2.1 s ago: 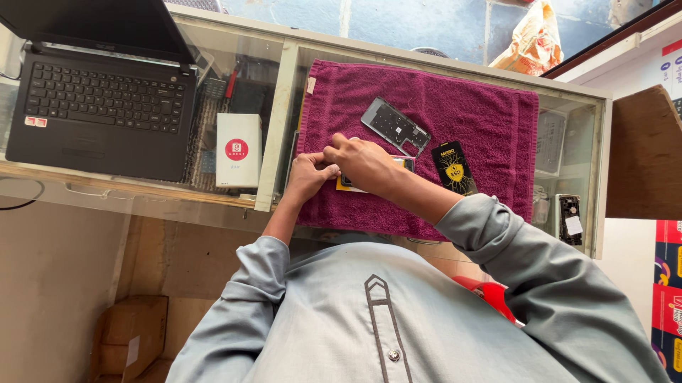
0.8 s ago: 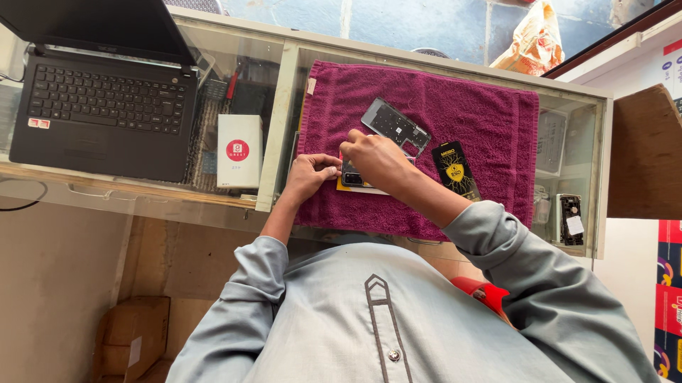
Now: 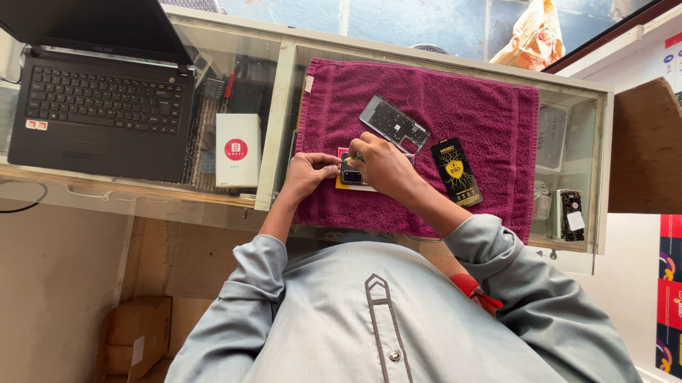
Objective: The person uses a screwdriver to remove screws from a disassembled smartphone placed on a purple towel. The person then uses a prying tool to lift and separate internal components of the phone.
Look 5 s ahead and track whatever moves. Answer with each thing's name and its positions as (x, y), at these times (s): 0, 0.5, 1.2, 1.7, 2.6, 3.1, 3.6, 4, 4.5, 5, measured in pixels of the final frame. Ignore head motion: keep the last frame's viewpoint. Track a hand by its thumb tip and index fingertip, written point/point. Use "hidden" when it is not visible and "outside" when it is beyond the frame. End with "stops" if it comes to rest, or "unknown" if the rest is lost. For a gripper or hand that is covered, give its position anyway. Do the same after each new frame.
small green-handled screwdriver: (355, 161) (366, 163) (348, 171) hidden hidden hidden hidden (348, 165) (365, 159) (404, 177)
left hand: (337, 168)/(339, 161) (336, 166)/(339, 160) (339, 170)/(338, 161) (335, 169)/(335, 161) (331, 168)/(335, 160) (335, 168)/(335, 160) (332, 170)/(336, 164) (335, 178)/(339, 168) (337, 168)/(340, 166) (350, 136)/(356, 133)
right hand: (349, 164)/(355, 156) (356, 168)/(362, 161) (349, 181)/(358, 177) (335, 182)/(336, 177) (336, 178)/(334, 171) (342, 177)/(338, 169) (346, 175)/(341, 170) (346, 168)/(348, 161) (356, 166)/(362, 157) (393, 180)/(399, 173)

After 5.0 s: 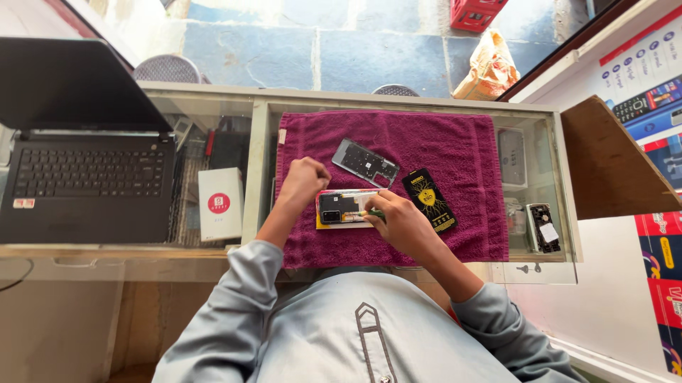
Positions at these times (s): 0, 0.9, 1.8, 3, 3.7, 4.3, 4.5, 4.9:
small green-handled screwdriver: (374, 214) (415, 215) (367, 226) (328, 219) hidden hidden hidden hidden
left hand: (325, 180)/(330, 177) (354, 142)/(363, 144) (320, 227)/(313, 187) (329, 234)/(317, 196) (323, 233)/(317, 195) (323, 231)/(319, 210) (323, 228)/(318, 212) (322, 228)/(320, 219)
right hand: (364, 218)/(369, 211) (405, 215)/(410, 210) (357, 231)/(364, 224) (338, 234)/(336, 232) (328, 232)/(325, 227) (330, 230)/(323, 217) stops

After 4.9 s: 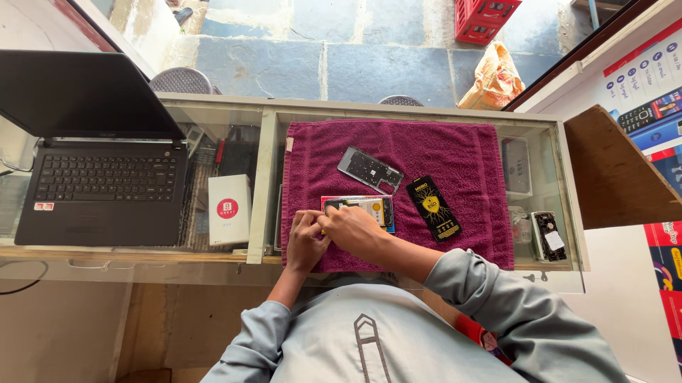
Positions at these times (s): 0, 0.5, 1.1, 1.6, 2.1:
right hand: (334, 231)/(330, 220) (340, 232)/(334, 223) (341, 230)/(339, 224) (352, 228)/(349, 224) (379, 222)/(383, 217)

